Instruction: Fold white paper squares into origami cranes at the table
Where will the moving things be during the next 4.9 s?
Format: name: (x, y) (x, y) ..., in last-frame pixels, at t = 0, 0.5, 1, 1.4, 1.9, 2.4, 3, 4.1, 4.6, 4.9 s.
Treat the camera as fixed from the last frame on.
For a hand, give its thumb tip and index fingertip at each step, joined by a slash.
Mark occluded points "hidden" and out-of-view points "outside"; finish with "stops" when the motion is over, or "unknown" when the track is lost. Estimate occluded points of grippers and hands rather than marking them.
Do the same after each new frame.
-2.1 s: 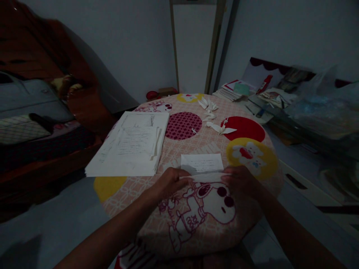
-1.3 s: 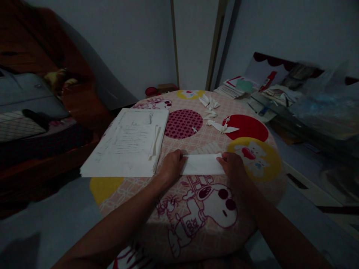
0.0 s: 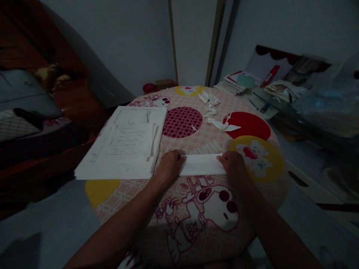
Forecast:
left hand: (184, 157)/(181, 161) (187, 159)/(193, 152) (195, 172)/(207, 167) (199, 184)/(209, 171) (199, 190)/(208, 176) stops
right hand: (218, 157)/(223, 165) (218, 157)/(221, 163) (218, 156)/(221, 162) (222, 158)/(222, 160) (215, 170)/(213, 171) (219, 175)/(217, 175) (212, 173)/(211, 173) (211, 171)/(210, 170) stops

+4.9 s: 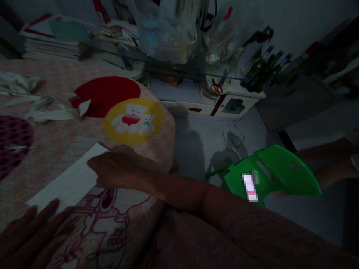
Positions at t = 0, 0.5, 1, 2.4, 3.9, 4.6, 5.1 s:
white paper square with handwriting: (72, 182) (69, 186) (72, 183) (83, 185) outside (82, 195) (73, 194)
right hand: (96, 179)/(96, 175) (109, 172)/(103, 176) (130, 152)/(128, 154) (82, 155)/(81, 153) (62, 149)/(52, 134) (112, 180)/(98, 188) (107, 177)/(105, 182)

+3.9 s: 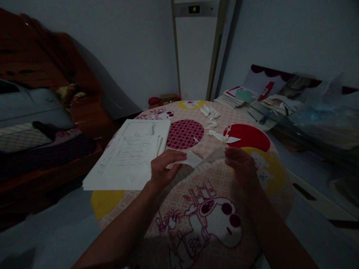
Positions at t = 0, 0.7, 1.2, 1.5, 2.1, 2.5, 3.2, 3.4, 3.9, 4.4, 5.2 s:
white paper square with handwriting: (202, 161) (205, 187) (204, 183) (204, 175) stops
left hand: (183, 163)/(187, 160) (185, 197)/(203, 189) (187, 190)/(194, 187) (187, 177)/(186, 179) (184, 175)/(181, 157) (184, 175)/(181, 156) (184, 174)/(181, 157) (184, 174)/(182, 157) (183, 174)/(183, 157) (184, 181)/(190, 177) (189, 185)/(200, 179)
right hand: (225, 161)/(227, 151) (223, 197)/(213, 193) (225, 193)/(219, 194) (221, 180)/(218, 178) (221, 178)/(218, 173) stops

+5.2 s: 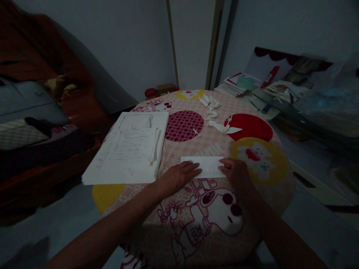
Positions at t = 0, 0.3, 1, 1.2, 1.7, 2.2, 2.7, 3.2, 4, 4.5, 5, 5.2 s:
left hand: (189, 177)/(200, 170) (190, 177)/(205, 170) (192, 178)/(208, 171) (193, 178)/(208, 171) (193, 179)/(210, 172) (190, 180)/(205, 176) (189, 180)/(204, 178) (189, 180)/(205, 179) (200, 177)/(202, 161) (156, 169)/(165, 161) (163, 171)/(164, 159) (159, 175)/(162, 164)
right hand: (220, 167)/(218, 162) (220, 167)/(218, 162) (218, 162)/(213, 159) (214, 169)/(210, 167) (211, 167)/(207, 167) (211, 175)/(209, 176) (213, 177)/(212, 178) (231, 177)/(229, 178) (209, 177)/(211, 176) stops

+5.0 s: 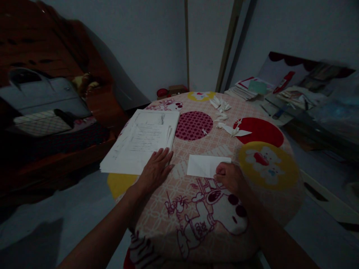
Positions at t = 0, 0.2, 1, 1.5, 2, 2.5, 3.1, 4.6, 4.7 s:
white paper square with handwriting: (209, 167) (209, 166) (212, 165) (211, 166) (208, 166) (210, 165) (210, 162) (210, 154) (210, 154)
left hand: (171, 166)/(173, 154) (168, 169)/(171, 159) (209, 177)/(211, 158) (196, 175)/(205, 160) (184, 171)/(194, 157) (198, 169)/(201, 153) (200, 159)/(194, 154) (191, 145)/(189, 151) (190, 145)/(189, 150)
right hand: (216, 176)/(218, 176) (216, 176)/(218, 176) (216, 176)/(217, 175) (217, 176)/(218, 176) (217, 176)/(217, 176) (228, 175)/(227, 175) (228, 160)/(228, 160) (227, 143)/(224, 150) (226, 144)/(224, 151)

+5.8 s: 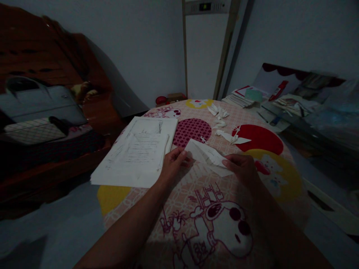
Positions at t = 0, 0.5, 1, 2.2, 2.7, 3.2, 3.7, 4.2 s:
white paper square with handwriting: (209, 158) (208, 156) (208, 157) (209, 169) (209, 170) (209, 174) (211, 176) (211, 179)
left hand: (189, 152)/(189, 154) (189, 156)/(186, 158) (192, 160)/(190, 161) (206, 169)/(205, 170) (207, 170)/(202, 175) (207, 175)/(206, 177) (209, 174)/(206, 178) (209, 175)/(206, 182)
right hand: (223, 162)/(223, 166) (231, 159)/(224, 157) (223, 164)/(223, 166) (213, 168)/(219, 177) (212, 171)/(217, 177) (213, 174)/(213, 178) stops

